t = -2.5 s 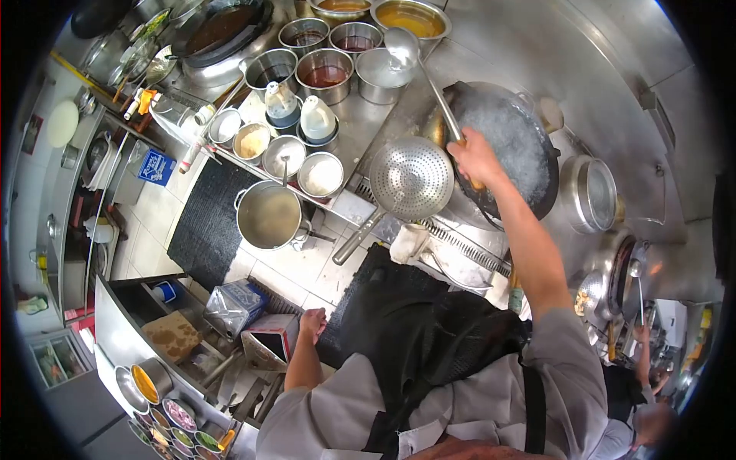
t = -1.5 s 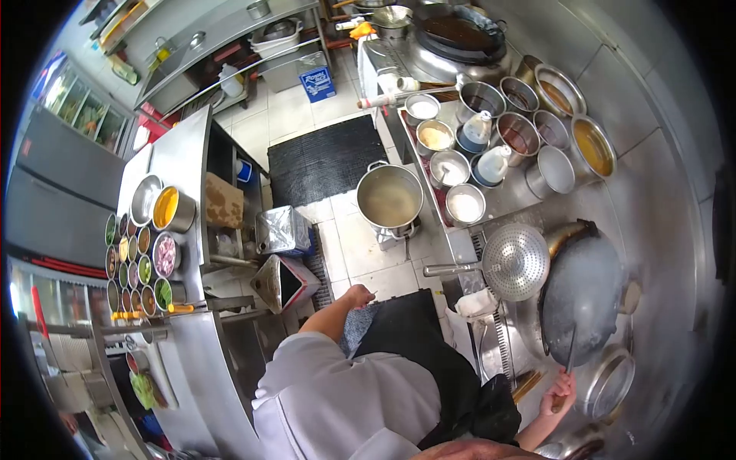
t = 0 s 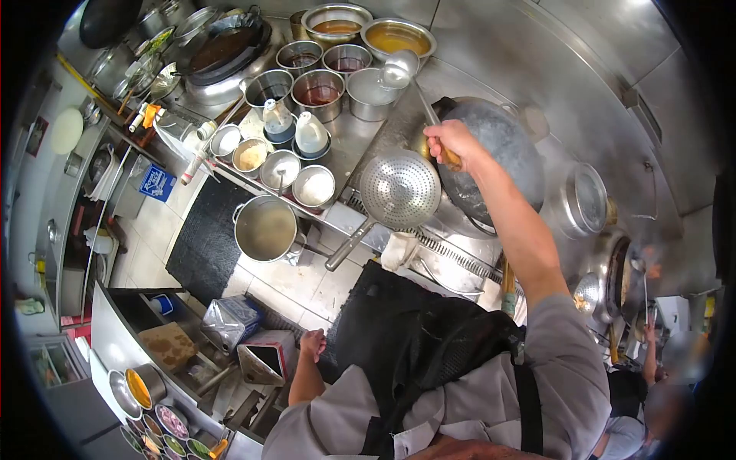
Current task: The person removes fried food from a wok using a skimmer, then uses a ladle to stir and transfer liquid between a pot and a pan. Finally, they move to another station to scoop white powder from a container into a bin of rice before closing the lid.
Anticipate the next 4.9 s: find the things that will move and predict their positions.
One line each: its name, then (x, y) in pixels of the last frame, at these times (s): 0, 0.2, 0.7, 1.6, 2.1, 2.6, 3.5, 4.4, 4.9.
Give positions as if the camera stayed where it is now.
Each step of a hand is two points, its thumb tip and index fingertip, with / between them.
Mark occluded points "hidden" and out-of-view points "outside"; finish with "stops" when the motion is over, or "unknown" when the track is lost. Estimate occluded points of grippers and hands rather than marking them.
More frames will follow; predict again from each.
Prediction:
long steel ladle with wooden handle: (423, 102) (430, 105) (533, 200) (523, 189) (470, 113) (420, 101) (523, 219) (500, 147) (431, 106)
left hand: (323, 330)/(323, 336) (326, 325)/(325, 331) (327, 305)/(326, 308) (335, 312)/(334, 314) (329, 316)/(330, 321) (329, 322)/(331, 326) (338, 310)/(337, 313) (337, 312)/(337, 315) (329, 322)/(329, 327)
right hand: (427, 132)/(432, 137) (449, 154)/(455, 149) (525, 251)/(532, 250) (544, 213)/(535, 217) (494, 126)/(484, 131) (431, 133)/(437, 136) (523, 244)/(518, 249) (528, 170)/(518, 175) (439, 133)/(445, 139)

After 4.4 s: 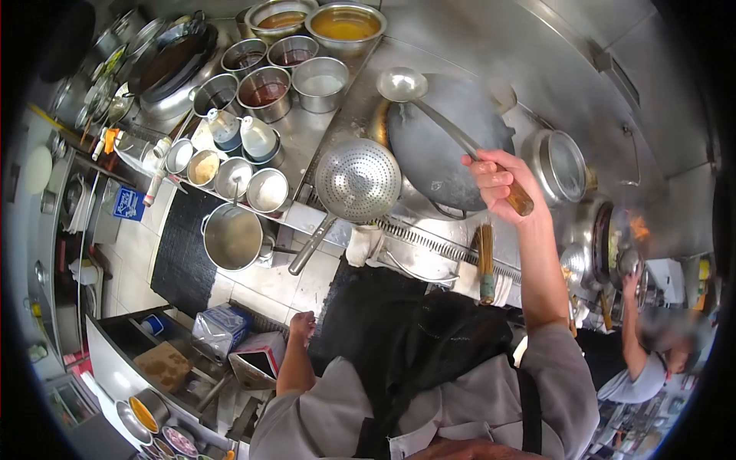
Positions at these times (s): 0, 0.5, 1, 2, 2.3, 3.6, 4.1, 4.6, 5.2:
long steel ladle with wooden handle: (449, 129) (369, 92) (349, 101) (341, 97) (341, 96) (340, 89) (336, 100) (326, 94) (356, 85)
right hand: (485, 152)/(472, 159) (382, 120)/(389, 126) (374, 133)/(381, 126) (348, 125)/(356, 130) (363, 135)/(372, 125) (353, 121)/(359, 125) (351, 123)/(360, 122) (339, 93)/(348, 96) (377, 128)/(381, 113)

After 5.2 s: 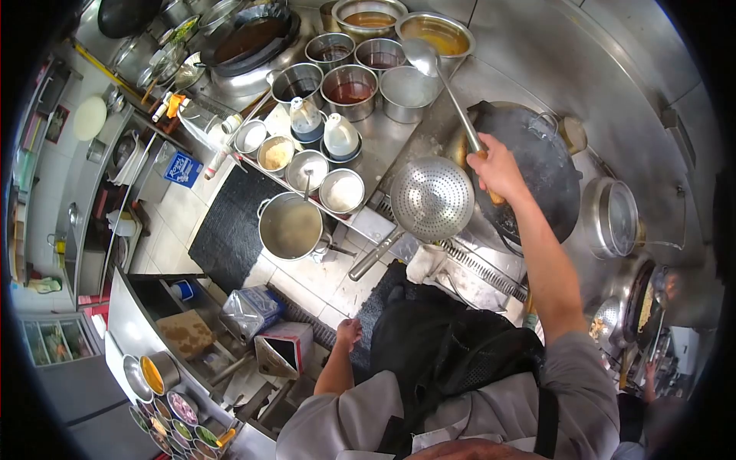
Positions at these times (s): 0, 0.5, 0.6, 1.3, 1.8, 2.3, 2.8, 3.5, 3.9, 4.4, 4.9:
long steel ladle with wooden handle: (458, 108) (439, 117) (435, 111) (449, 111) (449, 114) (427, 109) (451, 113) (530, 162) (566, 225) (567, 233) (557, 176)
left hand: (359, 319)/(360, 323) (362, 321)/(365, 326) (364, 322)/(366, 327) (357, 320)/(359, 325) (356, 317)/(358, 321) (358, 322)/(360, 327) (355, 320)/(357, 325) (358, 319)/(360, 321) (370, 309)/(370, 310) (375, 310)/(377, 311) (367, 313)/(368, 315)
right hand: (473, 157)/(476, 142) (451, 143)/(458, 145) (440, 127)/(448, 136) (460, 125)/(465, 133) (468, 162)/(473, 140) (434, 114)/(442, 119) (462, 130)/(469, 137) (534, 235)/(545, 213) (555, 273)/(560, 264) (581, 264)/(571, 261) (587, 204)/(567, 201)

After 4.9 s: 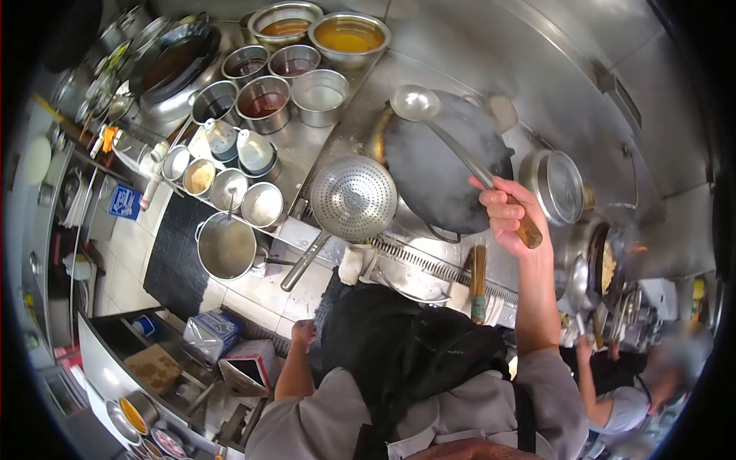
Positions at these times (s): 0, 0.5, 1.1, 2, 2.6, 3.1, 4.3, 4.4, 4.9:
long steel ladle with wooden handle: (462, 156) (364, 105) (349, 119) (326, 113) (354, 101) (343, 128) (511, 287) (507, 288) (501, 294)
folded white cloth: (355, 263) (355, 263) (355, 263) (355, 263) (355, 263) (355, 263) (365, 259) (367, 259) (389, 285)
left hand: (312, 321)/(314, 322) (302, 338)/(305, 342) (301, 335)/(303, 340) (300, 340)/(301, 346) (299, 336)/(302, 339) (299, 332)/(302, 335) (365, 272)/(351, 256) (371, 272)/(357, 255) (397, 279)/(387, 268)
right hand: (502, 180)/(477, 181) (385, 125)/(388, 131) (379, 161)/(380, 138) (349, 114)/(357, 118) (368, 141)/(378, 121) (359, 163)/(364, 147) (572, 357)/(570, 349) (585, 361)/(581, 351) (570, 386)/(567, 379)

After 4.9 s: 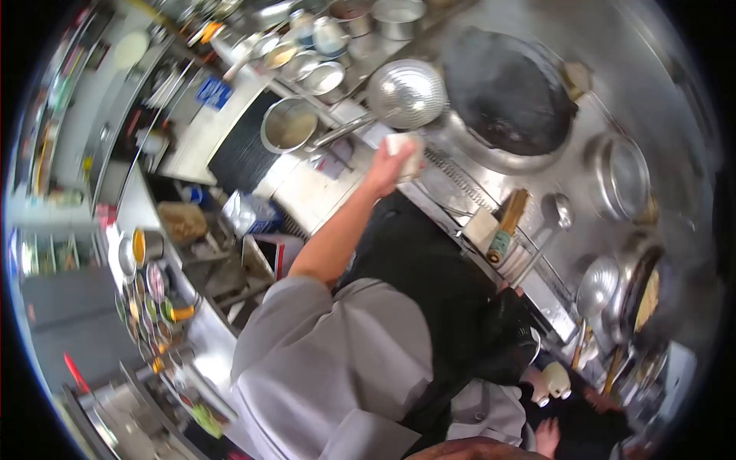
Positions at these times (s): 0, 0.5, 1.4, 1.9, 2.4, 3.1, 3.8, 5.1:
long steel ladle with wooden handle: (534, 260) (533, 256) (527, 257) (527, 256) (641, 265) (666, 233) (577, 195) (522, 65)
folded white cloth: (405, 154) (430, 156) (479, 136) (478, 138) (481, 138) (481, 136) (474, 134) (453, 160)
thin steel swivel faucet: (699, 213) (699, 213) (699, 213) (699, 213) (699, 213) (675, 159) stops
left hand: (411, 144)/(409, 139) (429, 140)/(443, 148) (483, 129)/(482, 131) (481, 132)/(479, 130) (481, 132)/(481, 131) (483, 130)/(482, 131) (478, 134)/(480, 133) (465, 146)/(465, 147)
right hand: (560, 408)/(561, 397) (541, 341)/(545, 340) (488, 290)/(495, 296) (490, 291)/(495, 296) (616, 266)/(612, 268) (646, 241)/(654, 245) (543, 241)/(568, 230) (539, 104)/(536, 108)

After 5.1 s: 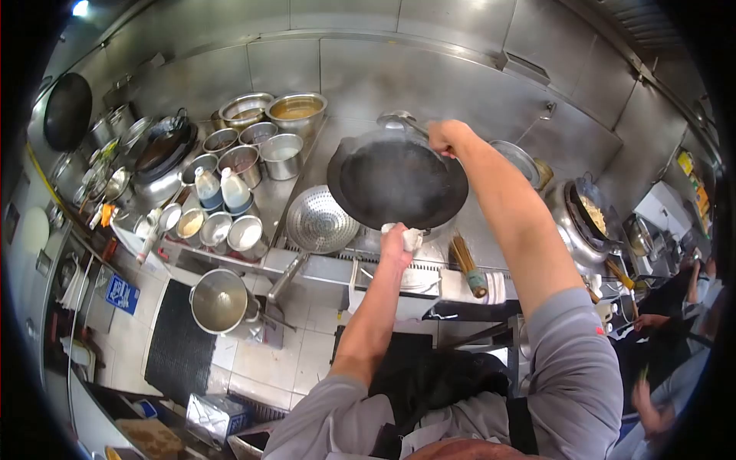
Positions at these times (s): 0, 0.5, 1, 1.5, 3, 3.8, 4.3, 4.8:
long steel ladle with wooden handle: (419, 130) (381, 170) (172, 278) (95, 306) (116, 299) (129, 287) (132, 278) (130, 274)
large black wok: (398, 182) (367, 255) (221, 368) (139, 371) (146, 356) (149, 346) (148, 337) (146, 333)
folded white cloth: (406, 237) (389, 317) (288, 409) (210, 408) (214, 384) (213, 380) (212, 376) (212, 373)
left hand: (405, 223)/(406, 224) (384, 304)/(381, 304) (278, 402)/(272, 401) (201, 401)/(197, 400) (203, 380)/(197, 385) (204, 376)/(196, 383) (203, 371)/(195, 381) (203, 368)/(192, 379)
right hand: (444, 149)/(443, 154) (423, 180)/(428, 189) (225, 274)/(234, 288) (120, 300)/(127, 306) (135, 294)/(141, 296) (148, 287)/(150, 282) (151, 280)/(152, 276) (154, 275)/(157, 279)

